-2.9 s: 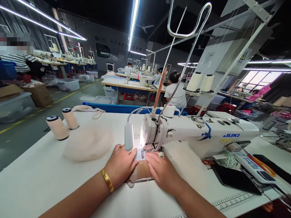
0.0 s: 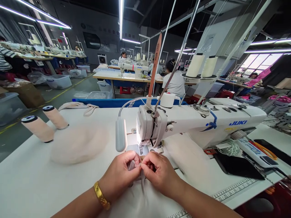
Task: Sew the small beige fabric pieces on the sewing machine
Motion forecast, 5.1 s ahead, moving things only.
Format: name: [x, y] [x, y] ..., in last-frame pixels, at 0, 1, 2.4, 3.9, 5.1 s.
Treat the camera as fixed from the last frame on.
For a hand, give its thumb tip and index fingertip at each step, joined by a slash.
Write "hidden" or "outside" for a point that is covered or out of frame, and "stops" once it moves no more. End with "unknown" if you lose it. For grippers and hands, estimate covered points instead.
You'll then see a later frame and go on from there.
sheer beige fabric piece: [140, 176] [142, 174] [143, 167] [143, 165] [141, 159]
left hand: [142, 167]/[136, 169] [137, 158]/[138, 160] [143, 183]/[141, 169] [134, 167]/[138, 180] [133, 158]/[137, 166]
right hand: [144, 165]/[146, 170] [147, 159]/[148, 164] [151, 161]/[144, 159] [155, 172]/[155, 177] [154, 162]/[147, 167]

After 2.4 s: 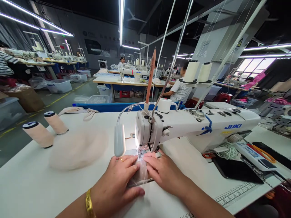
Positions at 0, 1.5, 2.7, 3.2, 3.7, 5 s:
sheer beige fabric piece: [142, 172] [142, 170] [140, 164] [139, 161] [145, 167] [143, 167]
left hand: [142, 189]/[140, 174] [133, 172]/[137, 185] [132, 162]/[135, 171] [132, 159]/[134, 168] [129, 159]/[128, 167] [137, 171]/[141, 178]
right hand: [150, 166]/[143, 163] [154, 177]/[154, 182] [153, 167]/[146, 172] [152, 163]/[143, 164] [158, 157]/[151, 159] [155, 168]/[151, 175]

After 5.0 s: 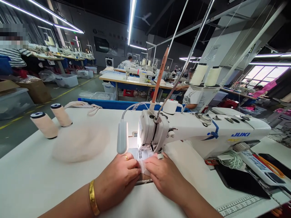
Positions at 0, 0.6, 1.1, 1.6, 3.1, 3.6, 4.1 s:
sheer beige fabric piece: [143, 167] [141, 160] [140, 153] [132, 143] [85, 146] hidden hidden
sheer beige fabric piece: hidden hidden hidden hidden hidden [180, 156] [168, 173]
left hand: [137, 170]/[140, 178] [136, 162]/[142, 166] [133, 153]/[136, 155] [137, 131]/[134, 129] [78, 147]/[84, 143] unknown
right hand: [155, 170]/[150, 176] [153, 167]/[146, 172] [153, 166]/[140, 160] [151, 164]/[140, 160] [98, 139]/[104, 125] [186, 162]/[184, 157] [172, 192]/[167, 191]

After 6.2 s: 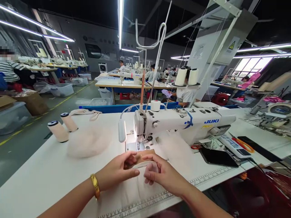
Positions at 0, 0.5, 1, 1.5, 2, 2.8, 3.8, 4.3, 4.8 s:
sheer beige fabric piece: [139, 179] [136, 162] [137, 159] [137, 162] [137, 163] [138, 164] [139, 171] [142, 161] [142, 159]
right hand: [144, 172]/[143, 159] [142, 162]/[134, 150] [142, 160]/[140, 155] [139, 155]/[140, 154] [139, 156]/[141, 155] [139, 157]/[141, 159] [143, 158]/[145, 161] [144, 154]/[142, 153] [146, 152]/[141, 153]

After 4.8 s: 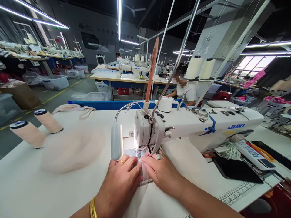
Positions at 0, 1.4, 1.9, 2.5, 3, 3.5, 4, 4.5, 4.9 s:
sheer beige fabric piece: [144, 172] [144, 164] [142, 164] [142, 174] [142, 169] [141, 161] [143, 171] [141, 169] [141, 168]
left hand: [136, 170]/[141, 169] [135, 171]/[137, 172] [141, 169]/[138, 179] [143, 179]/[144, 189] [137, 167]/[141, 173] [139, 159]/[137, 169] [132, 174]/[137, 186] [134, 169]/[143, 176] [133, 168]/[140, 174]
right hand: [148, 162]/[142, 163] [150, 163]/[148, 171] [149, 163]/[154, 174] [145, 192]/[157, 190] [145, 179]/[154, 179] [147, 160]/[142, 166] [146, 183]/[151, 182] [149, 172]/[146, 177] [152, 170]/[148, 176]

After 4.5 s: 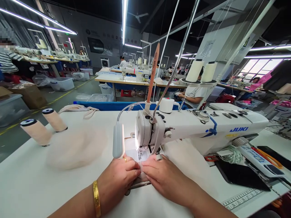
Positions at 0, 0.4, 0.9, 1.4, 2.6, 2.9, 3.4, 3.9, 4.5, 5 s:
sheer beige fabric piece: [141, 170] [142, 169] [141, 165] [141, 163] [141, 175] [143, 175] [143, 171] [143, 172] [142, 169] [142, 165]
left hand: [135, 168]/[143, 176] [133, 167]/[141, 174] [133, 161]/[140, 167] [134, 158]/[137, 165] [133, 168]/[136, 176] [138, 171]/[141, 179] [134, 165]/[141, 170] [136, 176]/[143, 185] [136, 176]/[147, 183] [132, 169]/[142, 174]
right hand: [149, 173]/[147, 178] [152, 171]/[148, 177] [151, 167]/[149, 171] [150, 164]/[144, 164] [151, 174]/[149, 180] [153, 173]/[149, 179] [155, 168]/[149, 171] [153, 175]/[149, 183] [152, 174]/[149, 182] [154, 170]/[150, 176]

